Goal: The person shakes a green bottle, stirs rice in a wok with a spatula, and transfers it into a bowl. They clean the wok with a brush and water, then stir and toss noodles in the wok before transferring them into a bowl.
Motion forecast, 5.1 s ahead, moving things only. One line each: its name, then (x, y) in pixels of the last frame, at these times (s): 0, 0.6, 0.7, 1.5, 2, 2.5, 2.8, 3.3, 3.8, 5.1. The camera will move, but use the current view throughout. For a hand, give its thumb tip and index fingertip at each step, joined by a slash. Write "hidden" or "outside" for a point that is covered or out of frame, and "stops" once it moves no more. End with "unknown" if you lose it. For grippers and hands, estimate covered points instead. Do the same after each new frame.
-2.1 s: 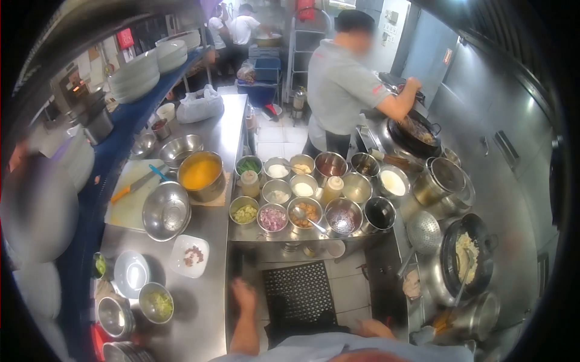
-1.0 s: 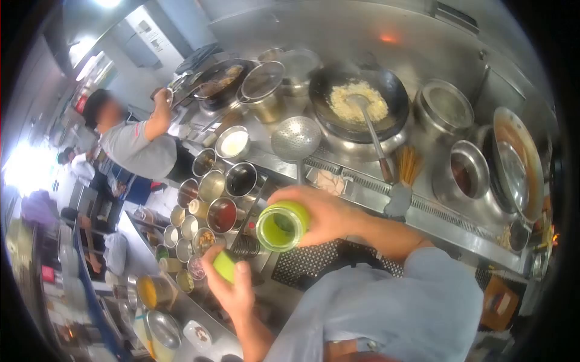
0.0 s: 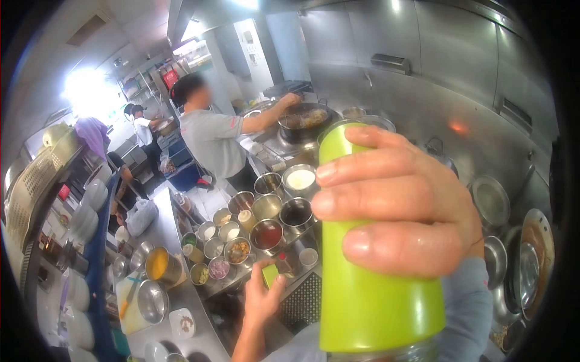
green bottle: (380, 253) (381, 260) (381, 263) (365, 284) (308, 279) (291, 298) (267, 322) hidden hidden hidden
green bottle cap with silver top: (270, 275) (268, 278) (265, 279) (213, 293) (285, 287) (266, 298) (249, 309) hidden hidden hidden
long-handled metal ladle spatula: (423, 215) (423, 215) (423, 215) (423, 215) (423, 215) (423, 215) (423, 215) (423, 215) (420, 205) (423, 194)
black wok: (441, 166) (441, 166) (441, 166) (441, 166) (441, 166) (441, 166) (441, 166) (441, 166) (441, 166) (401, 138)
left hand: (283, 276)/(272, 262) (280, 279)/(268, 264) (277, 280)/(264, 266) (217, 318)/(194, 280) (306, 289)/(290, 272) (283, 305)/(256, 285) (261, 313)/(246, 305) (240, 329)/(238, 335) (288, 316)/(289, 318) (391, 226)/(390, 225)
right hand: (355, 247)/(366, 243) (344, 271)/(360, 256) (342, 274)/(358, 259) (331, 283)/(329, 280) (301, 297)/(290, 268) (286, 313)/(278, 294) (264, 329)/(252, 314) (317, 296)/(316, 282) (418, 226)/(428, 215) (423, 222)/(431, 205)

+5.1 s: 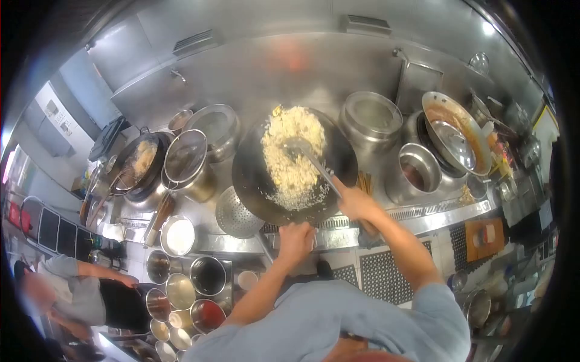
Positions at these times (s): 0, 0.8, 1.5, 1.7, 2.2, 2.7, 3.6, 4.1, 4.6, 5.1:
long-handled metal ladle spatula: (323, 172) (337, 190) (308, 175) (299, 173) (331, 158) (328, 166) (339, 197) (336, 194) (305, 185) (324, 181)
black wok: (295, 166) (290, 147) (290, 143) (290, 142) (291, 143) (290, 143) (294, 152) (292, 145) stops
fried rice: (293, 152) (287, 145) (289, 143) (285, 141) (286, 144) (286, 144) (296, 163) (292, 152) (289, 146) (293, 152)
left hand: (311, 224)/(309, 223) (298, 190)/(295, 191) (299, 187)/(297, 187) (297, 186)/(295, 186) (299, 186)/(296, 187) (300, 188)/(297, 189) (307, 197)/(303, 196) (300, 199)/(297, 198) (300, 186)/(297, 185) (308, 207)/(305, 208)
right hand: (344, 198)/(337, 174) (361, 224)/(354, 196) (323, 199)/(315, 176) (312, 192)/(304, 169) (336, 171)/(335, 161) (330, 183)/(331, 167) (364, 212)/(350, 189) (358, 223)/(350, 196) (318, 205)/(309, 182) (344, 200)/(334, 179)

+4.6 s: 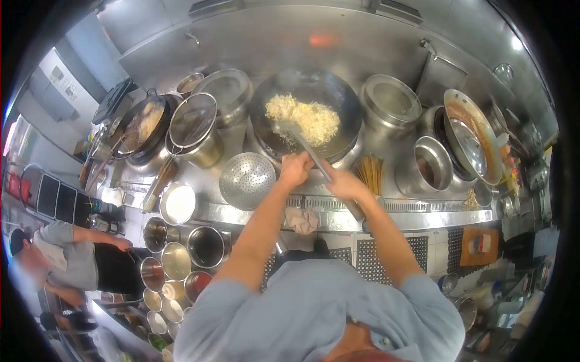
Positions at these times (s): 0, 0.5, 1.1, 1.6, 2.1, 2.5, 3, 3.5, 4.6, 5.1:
long-handled metal ladle spatula: (318, 163) (339, 161) (341, 159) (339, 157) (353, 173) (354, 163) (355, 174) (335, 151) (334, 176) (334, 176)
black wok: (305, 117) (308, 121) (308, 144) (308, 124) (310, 124) (307, 123) (308, 124) (304, 121) (306, 134) (306, 134)
fried rice: (304, 119) (307, 126) (305, 116) (307, 119) (307, 138) (306, 126) (307, 139) (304, 130) (316, 136) (316, 136)
left hand: (311, 163)/(309, 161) (318, 186)/(315, 187) (316, 205)/(314, 202) (318, 194)/(314, 192) (321, 173)/(316, 172) (312, 177)/(309, 176) (320, 172)/(317, 171) (314, 168)/(310, 166) unknown
right hand: (330, 185)/(322, 160) (357, 185)/(350, 161) (357, 192)/(355, 167) (354, 181)/(350, 161) (372, 196)/(363, 174) (369, 196)/(370, 172) (375, 195)/(367, 176) (342, 182)/(344, 166) (328, 268)/(327, 263) outside

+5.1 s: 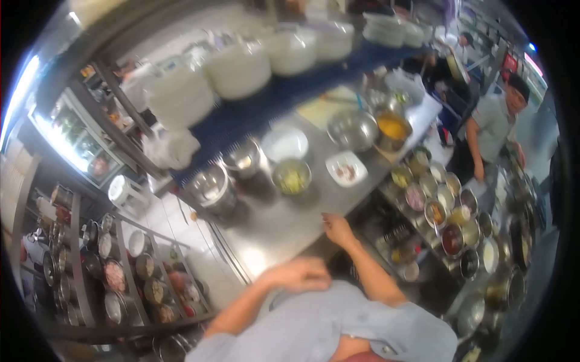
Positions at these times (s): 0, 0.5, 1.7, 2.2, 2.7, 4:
small steel bowl: (292, 176) (297, 190) hidden (482, 319) (278, 173) hidden
chopped green lettuce: (293, 181) (298, 191) (472, 359) stops
left hand: (324, 284)/(327, 282) (285, 289)/(283, 285) (374, 329)/(371, 326) (363, 303)/(361, 300) (318, 280)/(323, 279) (302, 271)/(303, 273)
right hand: (326, 224)/(326, 215) (301, 212)/(301, 210) unknown

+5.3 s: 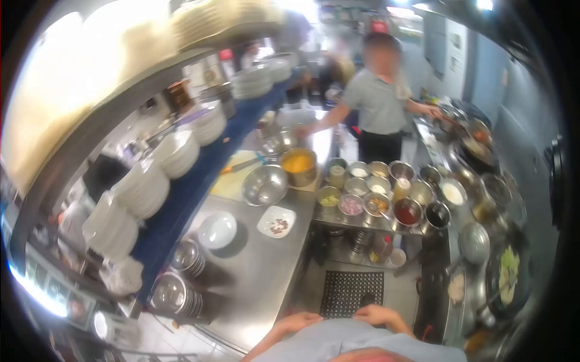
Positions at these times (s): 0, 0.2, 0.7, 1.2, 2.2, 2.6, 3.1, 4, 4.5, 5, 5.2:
long-handled metal ladle spatula: (489, 300) (489, 300) (490, 298) (499, 301) (502, 287) (500, 293) (491, 297) (486, 293) (467, 309) (466, 310) (476, 301)
black wok: (507, 274) (507, 274) (507, 274) (507, 274) (511, 270) (514, 270) (516, 268) (522, 271) (520, 266) (517, 270) (516, 272)
gray cloth: (468, 339) (468, 339) (468, 339) (468, 339) hidden hidden hidden (466, 325) (500, 263) stops
fried rice: (507, 286) (507, 286) (507, 286) (507, 286) (513, 268) (509, 276) stops
left hand: (320, 319)/(322, 321) (347, 316)/(349, 321) (426, 311)/(422, 316) (488, 271)/(488, 270) (489, 277)/(489, 274) (495, 277)/(493, 274) (499, 276)/(498, 275) (464, 320)/(458, 329) (501, 252)/(501, 266) (503, 260)/(502, 267) (502, 260)/(500, 266)
right hand: (353, 315)/(352, 311) (381, 315)/(375, 315) (483, 314)/(475, 303) (497, 306)/(492, 308) (500, 289)/(504, 287) (498, 296)/(502, 294) (494, 295)/(490, 298) (462, 329)/(465, 332) (426, 324)/(426, 327) (421, 326)/(426, 325) (445, 321)/(440, 320)

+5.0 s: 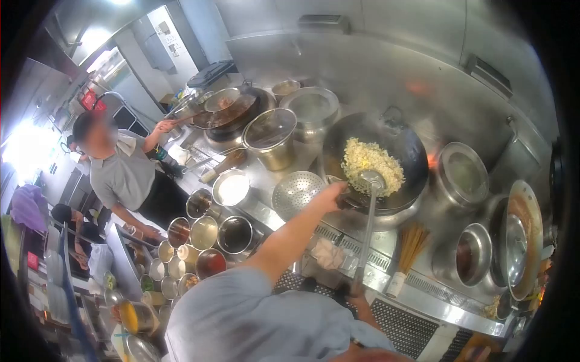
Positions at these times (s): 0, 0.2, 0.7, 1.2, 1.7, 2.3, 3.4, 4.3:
long-handled metal ladle spatula: (369, 231) (364, 233) (367, 222) (382, 230) (379, 228) (395, 217) outside outside
black wok: (375, 163) (377, 164) (378, 163) (372, 172) (369, 170) (373, 170) outside outside
gray cloth: (347, 196) (344, 196) (343, 204) (342, 212) (342, 210) (330, 230) (283, 358) outside
fried rice: (372, 167) (372, 167) (373, 169) (367, 181) (367, 176) (366, 166) outside outside
left hand: (345, 183)/(353, 186) (344, 183)/(350, 187) (348, 192)/(349, 192) (340, 219)/(347, 208) (341, 218)/(346, 210) (335, 220)/(335, 217) (300, 351)/(300, 352) outside
right hand: (345, 297)/(348, 288) (352, 294)/(348, 293) (361, 251)/(368, 240) (377, 255)/(381, 249) (370, 245)/(378, 233) (385, 236)/(389, 233) outside outside

